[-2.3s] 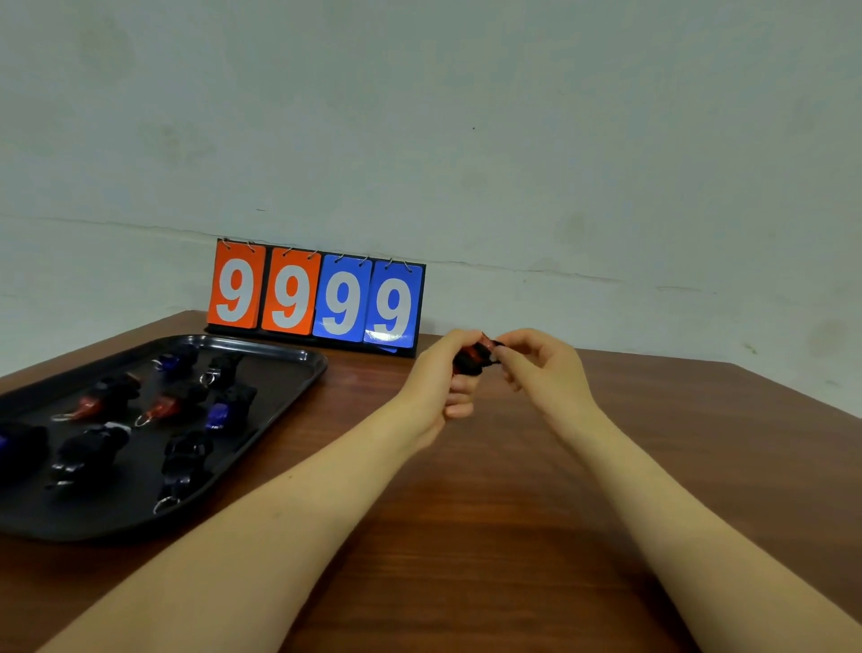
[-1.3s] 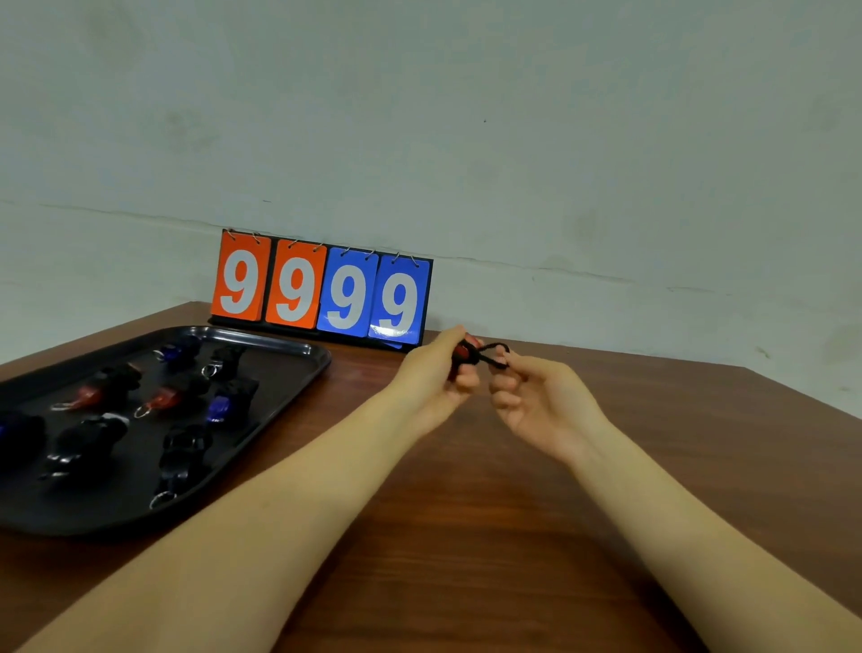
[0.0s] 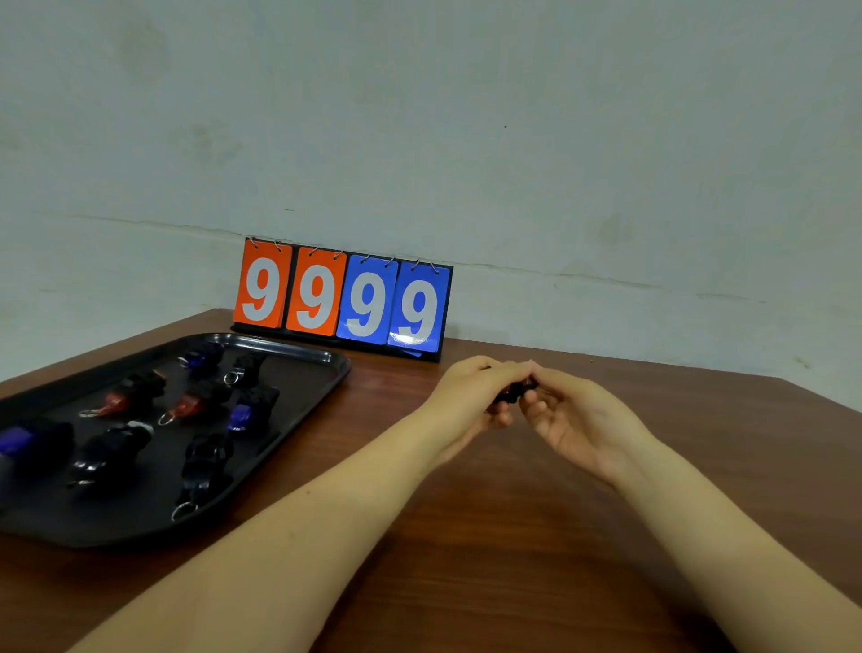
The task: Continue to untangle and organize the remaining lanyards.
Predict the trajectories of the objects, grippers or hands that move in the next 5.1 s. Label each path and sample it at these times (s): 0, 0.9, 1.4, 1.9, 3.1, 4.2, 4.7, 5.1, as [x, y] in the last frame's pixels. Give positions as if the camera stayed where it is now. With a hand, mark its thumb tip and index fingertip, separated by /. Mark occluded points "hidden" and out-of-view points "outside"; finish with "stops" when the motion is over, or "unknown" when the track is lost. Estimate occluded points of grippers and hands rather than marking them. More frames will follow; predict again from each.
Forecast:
red whistle with black lanyard: [512, 390] [485, 361] [488, 357] [499, 366] [541, 357] [527, 365] [513, 354] [518, 356]
left hand: [531, 366]/[521, 380] [496, 353]/[499, 353] [483, 349]/[482, 354] [500, 349]/[505, 361] [500, 352]/[506, 347] [508, 362]/[525, 354] [505, 350]/[520, 346] [498, 350]/[511, 351]
right hand: [524, 368]/[516, 373] [524, 374]/[525, 371] [505, 372]/[501, 376] [520, 362]/[521, 359] [544, 354]/[545, 361] [534, 354]/[514, 356] [523, 356]/[529, 324] [518, 366]/[522, 334]

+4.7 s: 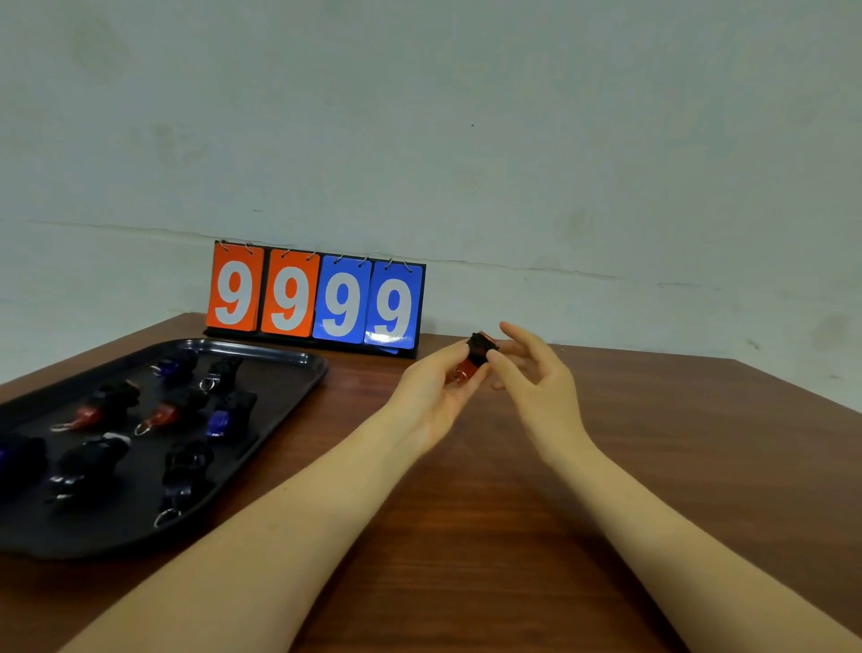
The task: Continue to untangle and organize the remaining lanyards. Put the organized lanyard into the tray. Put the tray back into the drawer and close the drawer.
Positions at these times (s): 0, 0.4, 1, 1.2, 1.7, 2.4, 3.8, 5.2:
red whistle with black lanyard: [475, 354] [482, 357] [298, 368] [266, 369] [223, 414] stops
black plastic tray: [141, 435] [141, 435] [141, 435] [141, 435] [136, 432] [83, 515] [192, 537] hidden
left hand: [474, 347]/[489, 343] [469, 347]/[481, 348] [89, 328]/[127, 334] outside outside/[3, 415] [6, 552]/outside outside/[12, 499] outside
right hand: [492, 352]/[497, 321] [488, 361]/[491, 331] [304, 361]/[318, 348] [275, 363]/[300, 354] [286, 347]/[307, 345] [342, 490]/[394, 466] [399, 536]/[382, 521] outside

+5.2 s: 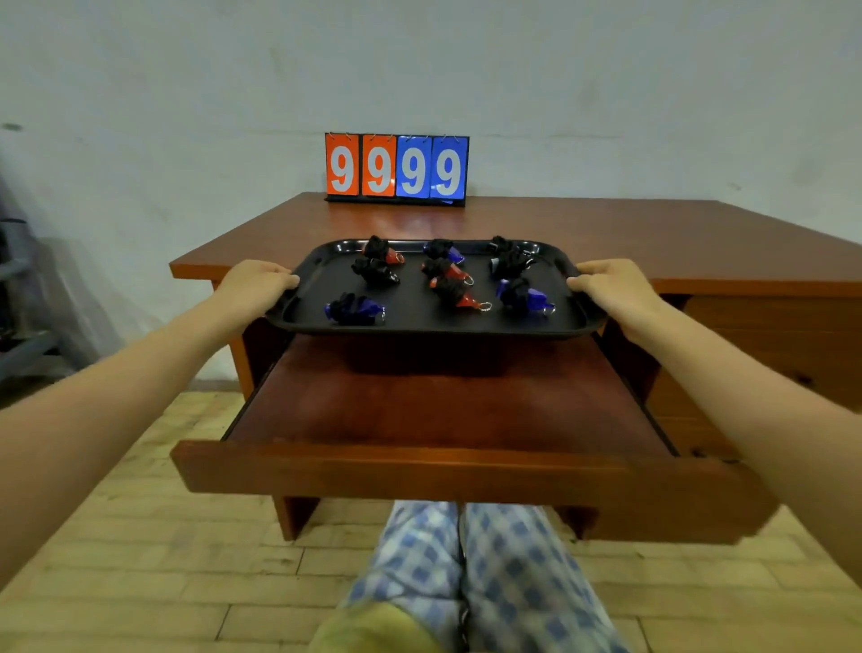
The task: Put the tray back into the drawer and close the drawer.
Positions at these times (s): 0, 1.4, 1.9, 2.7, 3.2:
black plastic tray: [434, 287] [458, 388] stops
wooden desk drawer: [451, 404] [451, 404] [451, 404] [448, 389] [443, 354]
left hand: [297, 278]/[306, 289] [385, 398]/[390, 382] [397, 381]/[404, 383] [409, 372]/[399, 373] [393, 340]/[376, 358]
right hand: [570, 286]/[562, 283] [554, 364]/[554, 352] [538, 395]/[536, 391] [507, 450]/[509, 421] [496, 358]/[514, 363]

